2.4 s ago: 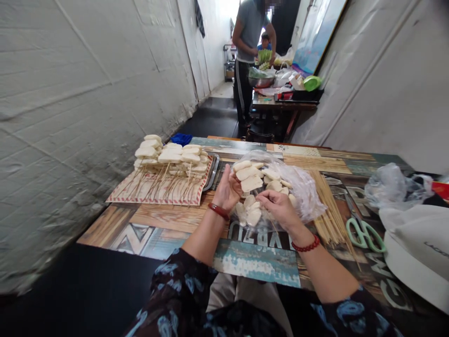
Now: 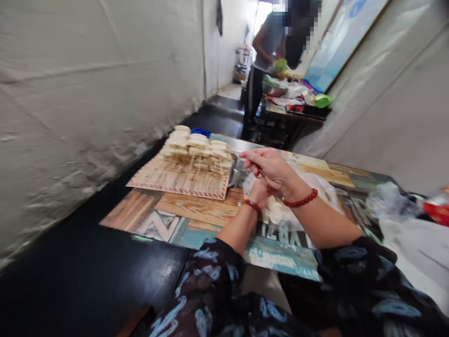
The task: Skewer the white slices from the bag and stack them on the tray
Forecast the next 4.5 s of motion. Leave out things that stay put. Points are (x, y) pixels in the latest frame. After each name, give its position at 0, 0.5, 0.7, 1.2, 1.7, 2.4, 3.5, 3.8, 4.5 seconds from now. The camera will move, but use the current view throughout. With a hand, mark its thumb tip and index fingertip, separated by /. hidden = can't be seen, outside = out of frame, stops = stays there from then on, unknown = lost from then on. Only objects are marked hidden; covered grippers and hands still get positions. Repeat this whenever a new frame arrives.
bamboo skewer: hidden hidden hidden (350, 227) (334, 217) (307, 198) (312, 193) (308, 198) (290, 200)
oval white slice: hidden hidden hidden hidden hidden hidden (270, 185) (275, 175) (272, 175)
right hand: (240, 153)/(240, 158) (369, 189)/(361, 191) (349, 202)/(343, 202) (341, 206)/(339, 205) unknown

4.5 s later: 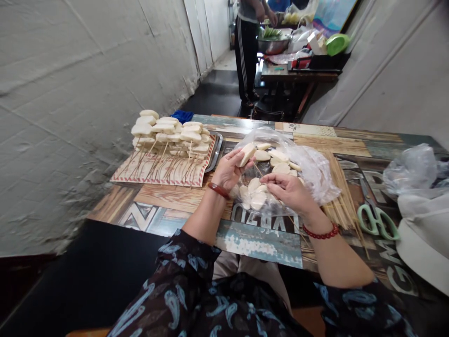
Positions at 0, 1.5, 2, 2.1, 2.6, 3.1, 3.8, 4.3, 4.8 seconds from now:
bamboo skewer: (267, 183) (268, 182) (265, 180) (265, 180) (266, 179) (268, 180) (268, 182) (268, 180) (281, 179)
oval white slice: (247, 155) (251, 155) (257, 155) (256, 156) (254, 154) (256, 156) (258, 155) (261, 155) (272, 158)
left hand: (247, 151)/(246, 150) (253, 154)/(251, 151) (255, 156)/(254, 152) (256, 157)/(255, 153) (252, 154)/(252, 150) (254, 157)/(255, 153) (254, 153)/(252, 154) (260, 157)/(257, 158) (260, 156)/(260, 158)
right hand: (266, 186)/(260, 184) (268, 185)/(261, 184) (265, 182)/(259, 181) (265, 182)/(259, 181) (265, 180)/(260, 179) (265, 180)/(260, 179) (263, 179)/(257, 181) (263, 177)/(259, 180) (274, 170)/(270, 174)

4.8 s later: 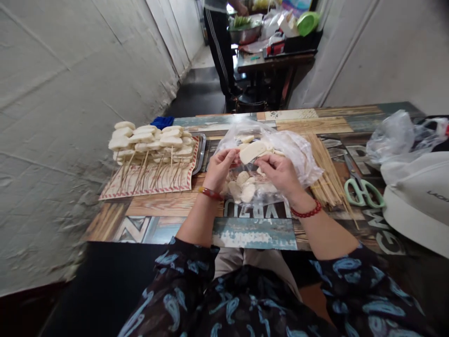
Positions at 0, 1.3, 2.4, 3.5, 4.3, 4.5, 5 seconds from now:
bamboo skewer: (264, 170) (274, 163) (269, 168) (278, 162) (280, 161) (279, 161) (268, 160)
oval white slice: (253, 152) (264, 141) (257, 148) (268, 140) (271, 137) (270, 137) (258, 141)
oval white slice: hidden hidden hidden hidden (260, 161) (258, 158) (239, 156)
left hand: (239, 152)/(241, 154) (232, 157)/(235, 150) (216, 178)/(224, 169) unknown
right hand: (256, 163)/(254, 167) (267, 153)/(264, 157) (263, 158)/(261, 163) (272, 151)/(267, 157) (273, 148)/(268, 154) (273, 147)/(268, 152) (263, 151)/(258, 157)

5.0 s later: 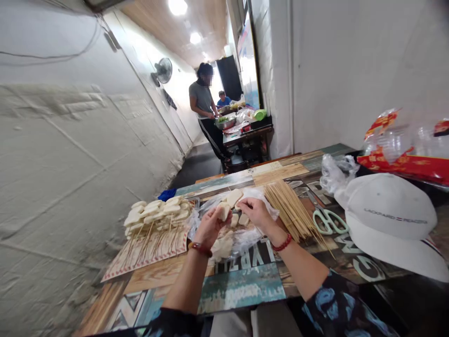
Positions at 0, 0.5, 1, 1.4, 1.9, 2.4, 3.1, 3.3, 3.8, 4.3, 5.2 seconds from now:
bamboo skewer: (245, 211) (238, 219) (235, 227) (236, 231) stops
oval white slice: (234, 198) (227, 207) (225, 217) (225, 222) (224, 224) (225, 225) (224, 225) (225, 226) (225, 225) stops
oval white slice: (223, 212) (214, 214) (209, 214) (208, 213) (210, 213) (210, 214) (209, 215) (211, 215) (215, 213) (214, 214) (218, 212)
left hand: (224, 208)/(226, 208) (215, 209)/(217, 209) (209, 210)/(212, 210) (208, 209)/(210, 207) (210, 209)/(212, 206) (209, 209)/(212, 206) (208, 210)/(212, 206) (210, 210)/(213, 207) (214, 207)/(217, 205) (214, 209)/(216, 206) (216, 211)/(220, 206)
right hand: (238, 204)/(238, 210) (232, 213)/(232, 218) (230, 222)/(231, 227) (231, 230)/(232, 234) (230, 232)/(232, 236) (230, 231)/(232, 237) (229, 232)/(231, 238) (230, 232)/(231, 237) stops

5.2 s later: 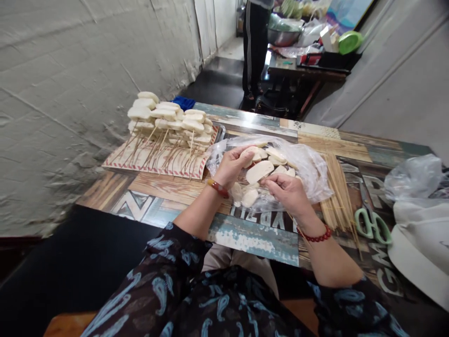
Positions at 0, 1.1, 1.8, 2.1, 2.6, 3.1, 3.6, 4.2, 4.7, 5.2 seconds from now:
left hand: (257, 153)/(258, 147) (256, 153)/(258, 150) (252, 149)/(253, 146) (253, 150)/(253, 147) (255, 152)/(257, 151) (257, 153)/(258, 151) (256, 153)/(257, 152) (254, 148)/(258, 149) (256, 154)/(261, 155) (258, 155)/(261, 158)

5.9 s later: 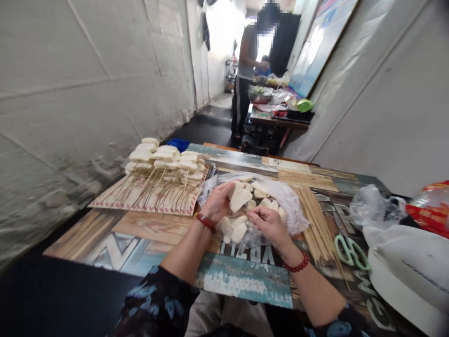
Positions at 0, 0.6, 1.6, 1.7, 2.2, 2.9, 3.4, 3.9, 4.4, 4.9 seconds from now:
bamboo skewer: (253, 216) (252, 211) (253, 211) (253, 211) (253, 213) (255, 215) (257, 214) (253, 215) (254, 211) (264, 203)
oval white slice: (241, 199) (241, 197) (242, 198) (242, 199) (243, 200) (245, 201) (247, 201) (245, 203) (246, 199) (258, 189)
oval white slice: (237, 189) (238, 187) (241, 187) (241, 188) (242, 189) (242, 190) (246, 190) (244, 192) (243, 188) (256, 179)
right hand: (249, 212)/(248, 217) (249, 210)/(248, 216) (249, 210)/(248, 216) (249, 210)/(248, 216) (250, 210)/(248, 215) (251, 211)/(249, 217) (252, 210)/(250, 217) (249, 210)/(246, 214) (251, 207)/(248, 212) (262, 197)/(258, 202)

